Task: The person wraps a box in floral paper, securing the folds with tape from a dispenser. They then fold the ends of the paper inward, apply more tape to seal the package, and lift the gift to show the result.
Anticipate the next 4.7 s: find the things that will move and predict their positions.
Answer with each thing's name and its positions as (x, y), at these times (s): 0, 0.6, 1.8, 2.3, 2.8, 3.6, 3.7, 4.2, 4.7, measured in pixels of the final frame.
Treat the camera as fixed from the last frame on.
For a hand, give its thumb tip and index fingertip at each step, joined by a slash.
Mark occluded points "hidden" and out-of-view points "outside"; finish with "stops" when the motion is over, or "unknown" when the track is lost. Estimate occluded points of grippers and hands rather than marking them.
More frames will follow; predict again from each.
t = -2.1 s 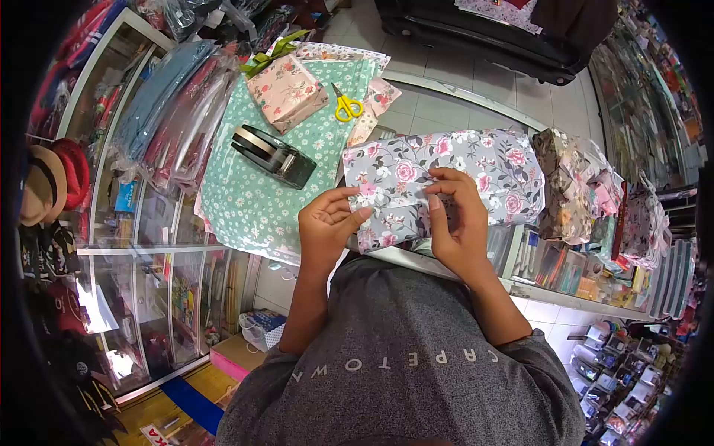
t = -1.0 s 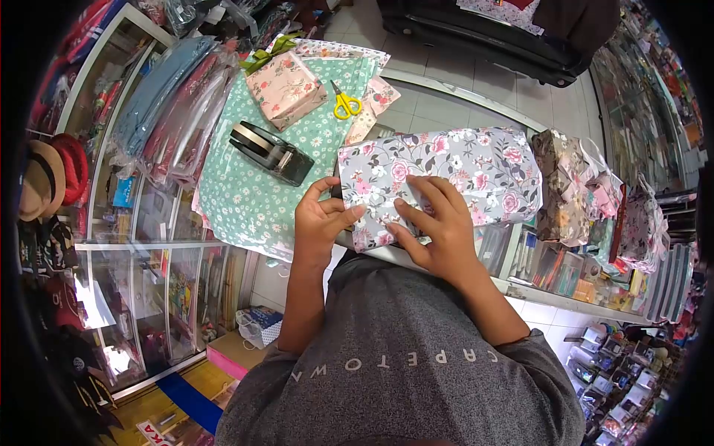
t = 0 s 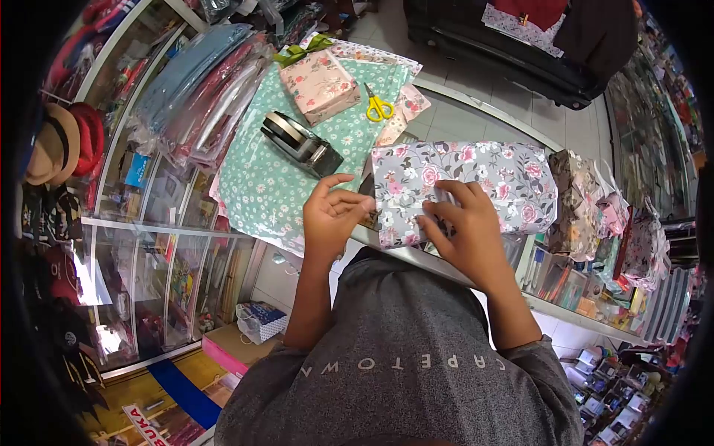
box wrapped in grey floral paper: (464, 187) (411, 185) stops
left hand: (369, 202)/(351, 177) (323, 177)/(301, 157) (323, 173)/(302, 152) stops
right hand: (429, 220)/(434, 207) (322, 153)/(327, 148) (307, 141)/(315, 145) (320, 155)/(329, 160) (323, 159)/(330, 164) (324, 156)/(329, 161) (325, 157)/(329, 162) stops

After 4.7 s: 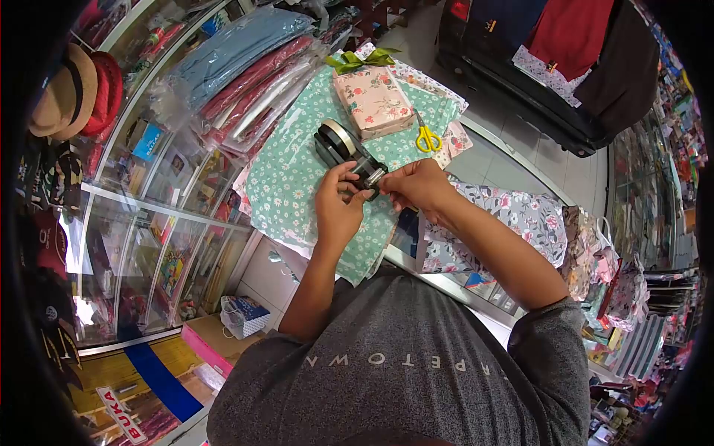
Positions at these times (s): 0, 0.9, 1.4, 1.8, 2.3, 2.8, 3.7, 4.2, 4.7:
piece of clear tape: (376, 178) (399, 225) (433, 243) (437, 243) (433, 235) (434, 232) (440, 234) (485, 226) (484, 236)
left hand: (369, 194)/(354, 164) (404, 232)/(403, 208) (428, 247)/(425, 244) (432, 244)/(431, 243) (427, 236)/(427, 237) (423, 228)/(426, 231) (431, 232)/(435, 230) (433, 250)/(416, 203) (445, 249)/(448, 212)
right hand: (382, 184)/(384, 188) (414, 232)/(407, 223) (437, 249)/(434, 240) (442, 250)/(440, 237) (441, 247)/(440, 232) (447, 235)/(443, 224) (452, 235)/(446, 230) (494, 223)/(493, 223) (493, 233)/(494, 235)

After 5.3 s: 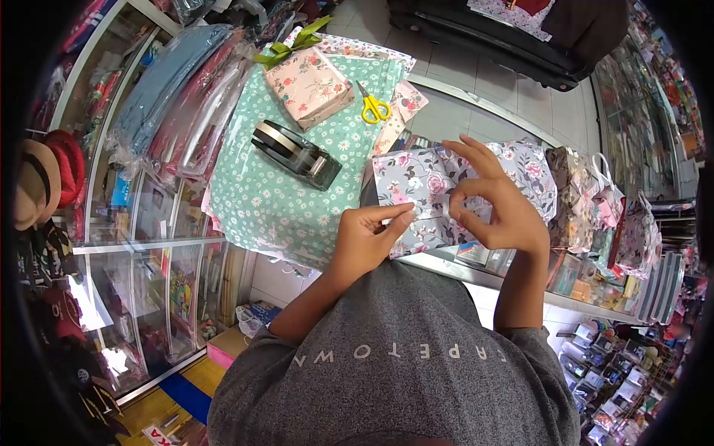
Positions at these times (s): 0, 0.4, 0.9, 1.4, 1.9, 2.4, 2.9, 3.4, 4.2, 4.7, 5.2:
piece of clear tape: (444, 212) (431, 213) (422, 212) (419, 211) (419, 213) (420, 213) (419, 213) hidden hidden hidden hidden
left hand: (409, 221)/(408, 205) (408, 221)/(408, 207) (406, 221)/(407, 207) (409, 218)/(409, 204) (405, 220)/(406, 206) (406, 221)/(405, 207) (407, 219)/(408, 202) (402, 213)/(389, 173) (406, 214)/(412, 199) (409, 218)/(419, 209) (406, 216)/(417, 211)
right hand: (463, 217)/(461, 209) (453, 219)/(448, 214) (447, 219)/(441, 217) (439, 216)/(439, 211) (438, 215)/(436, 208) (435, 206)/(435, 194) (437, 221)/(431, 215) (426, 248)/(431, 216) (431, 244)/(440, 211) (425, 249)/(431, 218) (418, 252)/(427, 218)

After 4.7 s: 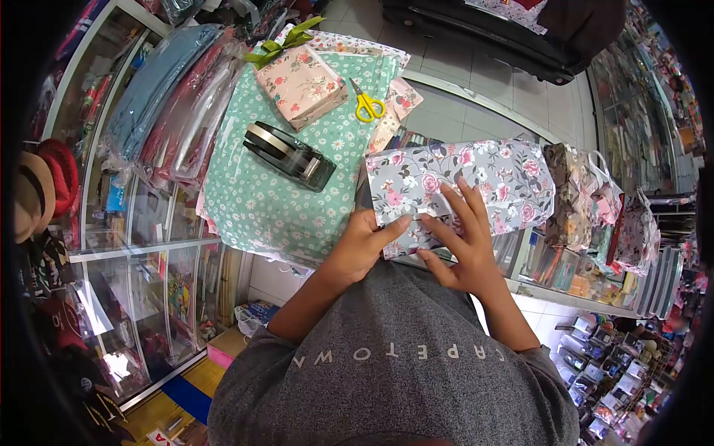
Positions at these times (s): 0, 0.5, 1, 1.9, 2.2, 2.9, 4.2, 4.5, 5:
left hand: (405, 219)/(415, 210) (402, 217)/(414, 212) (404, 216)/(416, 211) (399, 218)/(408, 216) (395, 218)/(405, 210) (399, 211)/(408, 206) (383, 204)/(402, 208) (382, 205)/(401, 206) (377, 209)/(397, 210)
right hand: (422, 251)/(428, 220) (415, 253)/(424, 219) (414, 252)/(425, 221) (439, 235)/(451, 200) (453, 224)/(465, 190) (451, 222)/(461, 191) (419, 256)/(426, 219) (421, 256)/(432, 208) (474, 240)/(447, 148)

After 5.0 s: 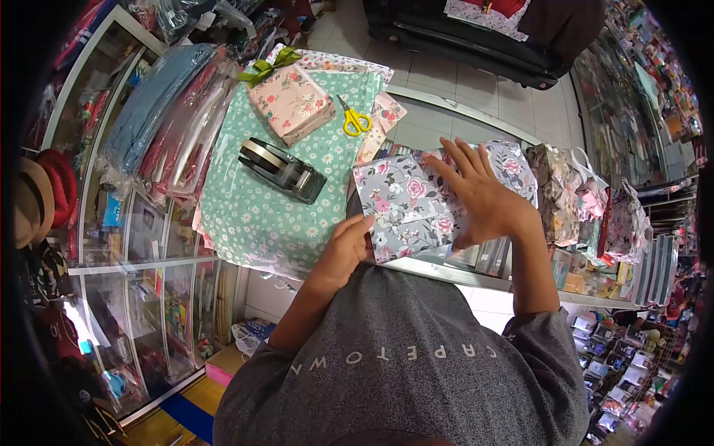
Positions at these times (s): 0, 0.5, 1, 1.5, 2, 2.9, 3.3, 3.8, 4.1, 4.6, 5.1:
box wrapped in grey floral paper: (444, 198) (448, 201) (453, 173) (450, 173) (408, 151) (386, 124) (388, 177) (465, 169) (460, 182) (434, 148) (444, 147)
left hand: (367, 216)/(386, 217) (350, 217)/(368, 220) (320, 230)/(322, 203) (433, 294)/(412, 165) (360, 150)/(408, 116) (317, 169)/(362, 108) (327, 210)/(362, 150) (362, 174)/(390, 104) (424, 189)/(413, 137) (369, 125)/(407, 122) (381, 133)/(402, 120)
right hand: (461, 242)/(430, 156) (462, 240)/(415, 163) (502, 256)/(490, 117) (479, 278)/(468, 114) (506, 147)/(487, 92) (592, 228)/(586, 221) (533, 175)/(501, 178) (523, 166)/(494, 145) (498, 165)/(490, 136) (551, 304)/(503, 245) (531, 279)/(471, 178)

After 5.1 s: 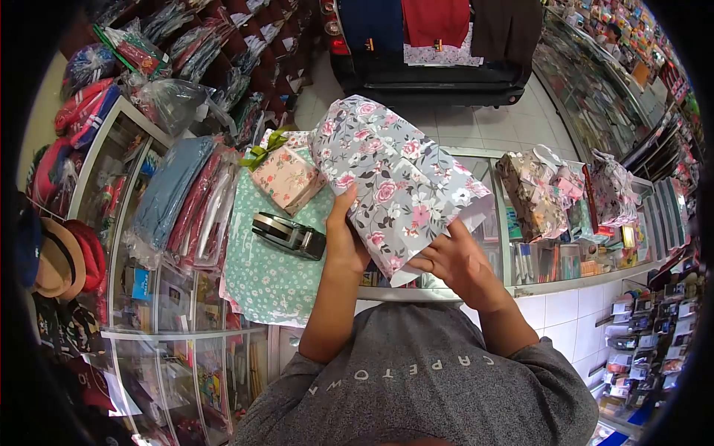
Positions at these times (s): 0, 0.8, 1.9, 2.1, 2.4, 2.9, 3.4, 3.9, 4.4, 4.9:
box wrapped in grey floral paper: (396, 184) (391, 178) (360, 153) (360, 154) (362, 161) (361, 162) (364, 163) (369, 171) (375, 179) (386, 188)
left hand: (351, 187)/(369, 173) (353, 194)/(360, 174) (380, 219)/(326, 177) (379, 222)/(330, 180) (374, 222)/(334, 180) (368, 223)/(333, 183) (359, 220)/(333, 183) (365, 235)/(338, 193) (339, 211)/(355, 191) (336, 186)/(352, 173)
right hand: (473, 255)/(425, 201) (483, 244)/(419, 202) (499, 207)/(435, 192) (504, 208)/(438, 191) unknown

